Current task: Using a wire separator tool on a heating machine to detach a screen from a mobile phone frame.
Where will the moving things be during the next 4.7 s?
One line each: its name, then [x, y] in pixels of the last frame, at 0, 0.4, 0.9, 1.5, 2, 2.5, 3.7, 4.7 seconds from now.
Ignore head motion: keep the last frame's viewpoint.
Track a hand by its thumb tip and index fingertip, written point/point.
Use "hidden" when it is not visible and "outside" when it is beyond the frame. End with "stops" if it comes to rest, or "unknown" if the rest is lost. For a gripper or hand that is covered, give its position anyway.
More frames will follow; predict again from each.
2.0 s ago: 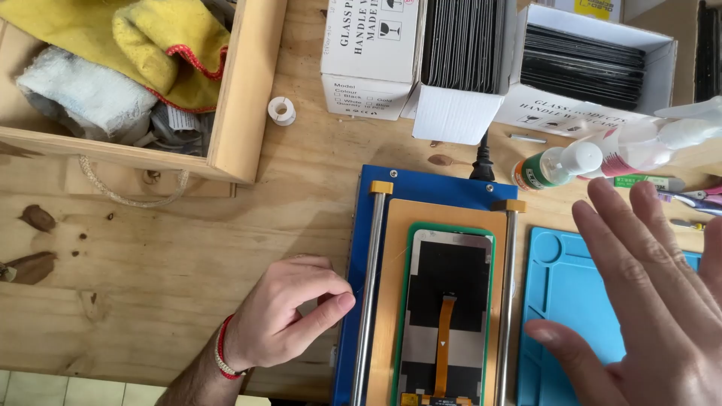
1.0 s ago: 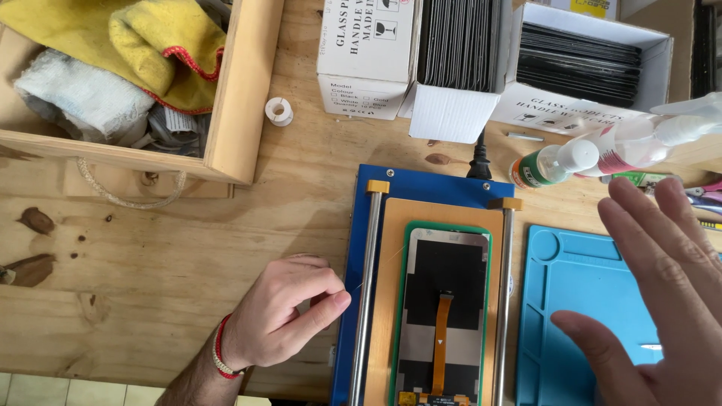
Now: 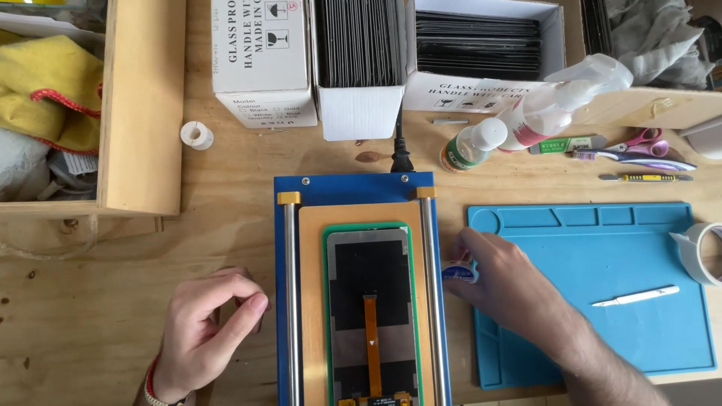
small blue spool of cutting wire: [458, 272] [533, 247] [543, 237] [534, 246] [537, 257] [498, 288] [522, 296] [574, 252]
right hand: [451, 283]/[458, 263] [511, 256]/[509, 241] [521, 245]/[525, 224] [527, 252]/[545, 245] [515, 269]/[513, 247] [480, 301]/[478, 289] [502, 305]/[499, 300] [560, 263]/[545, 246]

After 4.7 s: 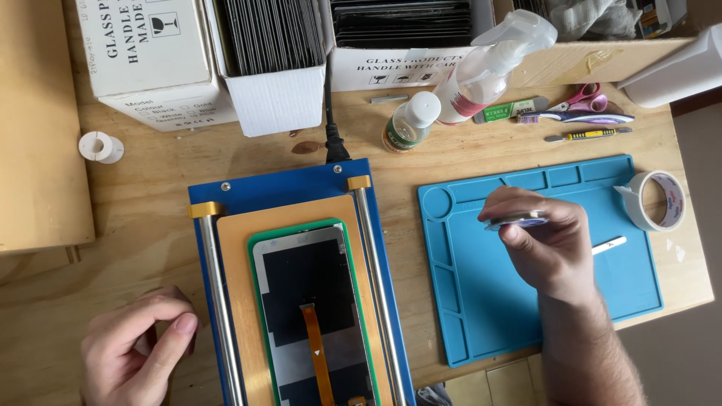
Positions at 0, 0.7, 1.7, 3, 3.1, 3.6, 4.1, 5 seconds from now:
small blue spool of cutting wire: [517, 221] [475, 241] [461, 233] [458, 270] [459, 268] [461, 274] [462, 278] [466, 293]
left hand: [192, 313]/[189, 341] [194, 316]/[190, 344] [187, 318]/[183, 347] [164, 316]/[186, 343] [167, 314]/[186, 342] [170, 309]/[190, 332] [172, 302]/[192, 325] [196, 309]/[201, 331]
right hand: [503, 235]/[489, 218] [476, 238]/[480, 221] [439, 242]/[446, 224] [456, 266]/[451, 259] [458, 264]/[455, 257] [460, 272]/[457, 266] [459, 274]/[458, 274] [468, 291]/[464, 286]

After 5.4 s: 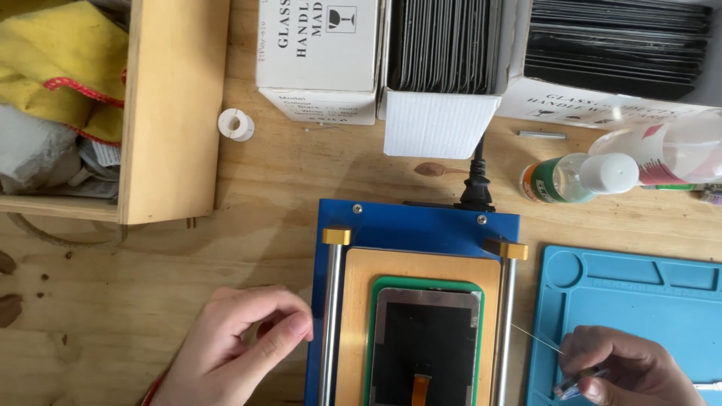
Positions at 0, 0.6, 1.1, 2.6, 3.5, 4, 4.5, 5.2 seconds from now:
small blue spool of cutting wire: [576, 383] [590, 380] [590, 377] [569, 359] [557, 346] [549, 340] [543, 339] [556, 331]
left hand: [310, 319]/[312, 347] [306, 315]/[314, 344] [301, 322]/[303, 364] [275, 347]/[272, 393] [247, 362]/[248, 398] [227, 371]/outside [228, 382]/[225, 405] [229, 367]/[230, 385]
right hand: [577, 382]/[571, 373] [593, 373]/[582, 367] [593, 371]/[582, 360] [572, 350]/[564, 343] [550, 336]/[541, 332] [535, 336]/[530, 328] [532, 339]/[516, 329] [541, 333]/[525, 339]

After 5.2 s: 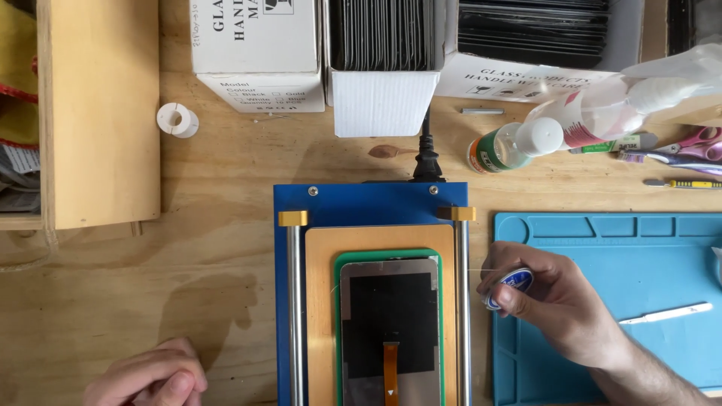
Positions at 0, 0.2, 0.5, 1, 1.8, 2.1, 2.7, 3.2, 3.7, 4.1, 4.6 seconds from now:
small blue spool of cutting wire: [509, 288] [516, 284] [521, 284] [533, 287] [523, 320] [521, 328] [525, 331] [523, 311] [532, 329] [529, 330] [537, 335]
left hand: [194, 373]/[197, 393] [203, 370]/[203, 396] [202, 370]/[210, 392] [199, 370]/[214, 386] [193, 372]/[210, 387] [193, 375]/[213, 391] [212, 393]/[230, 405] [224, 380]/[225, 405] [212, 375]/[215, 389] [213, 366]/[214, 398] [218, 372]/[235, 387]
right hand: [496, 291]/[484, 301] [509, 281]/[482, 289] [513, 282]/[494, 276] [529, 281]/[506, 283] [527, 303]/[497, 310] [528, 312]/[498, 317] [538, 306]/[504, 317] [517, 300]/[500, 298] [525, 328]/[502, 311] [531, 324]/[500, 319] [544, 323]/[511, 320]

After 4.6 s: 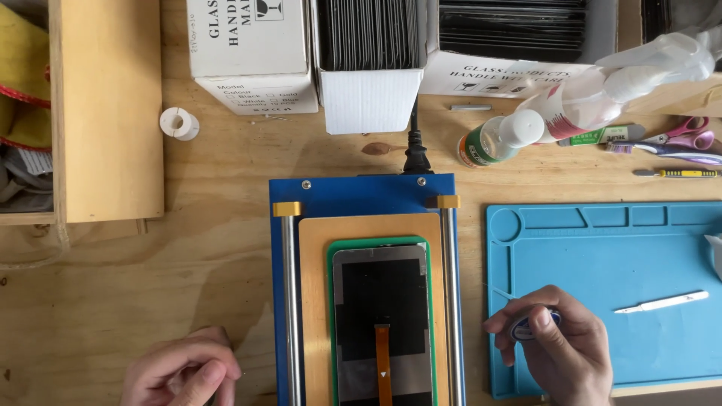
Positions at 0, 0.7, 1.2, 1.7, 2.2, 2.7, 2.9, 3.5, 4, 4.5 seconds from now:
small blue spool of cutting wire: [532, 325] [538, 333] [549, 336] [559, 342] [566, 344] [575, 329] [574, 329] [563, 322] [544, 311] [524, 311]
small dark metal wire handle: hidden hidden hidden hidden hidden [245, 372] [243, 376] [233, 386] [207, 397] outside
left hand: [224, 362]/[240, 378] [246, 347]/[263, 370] [249, 344]/[264, 369] [256, 337]/[268, 359] [264, 317]/[274, 342] [265, 322]/[276, 352] [264, 326]/[277, 355] [251, 336]/[261, 368] [223, 348]/[237, 379] [187, 366]/[204, 391]
right hand: [538, 313]/[507, 311] [544, 315]/[514, 323] [554, 317]/[527, 326] [562, 320]/[537, 332] [568, 323]/[544, 339] [582, 307]/[555, 319] [580, 306]/[555, 318] [572, 302]/[544, 313] [551, 292]/[523, 299] [526, 294]/[502, 306]

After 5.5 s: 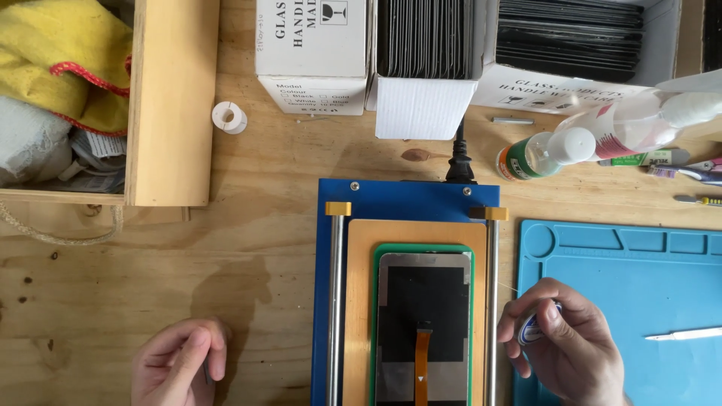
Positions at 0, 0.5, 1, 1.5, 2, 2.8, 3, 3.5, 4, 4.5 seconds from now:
small blue spool of cutting wire: [536, 324] [557, 341] [577, 354] [581, 348] [569, 335] [541, 328] [546, 330] [564, 347] [579, 354] [570, 343]
small dark metal wire handle: [208, 371] [235, 361] [265, 353] [266, 356] [241, 370] [218, 372] [219, 371] [249, 358] [269, 353] [252, 361]
left hand: [202, 336]/[224, 345] [237, 321]/[253, 338] [280, 305]/[290, 326] [283, 306]/[292, 337] [254, 321]/[266, 348] [225, 329]/[238, 346] [227, 327]/[241, 346] [261, 311]/[275, 333] [286, 305]/[292, 339] [266, 313]/[276, 344]
right hand: [544, 306]/[514, 315] [567, 322]/[538, 326] [587, 335]/[559, 346] [591, 325]/[563, 336] [575, 313]/[548, 323] [548, 309]/[520, 320] [554, 312]/[525, 321] [573, 327]/[547, 334] [589, 333]/[561, 344] [578, 320]/[551, 331]

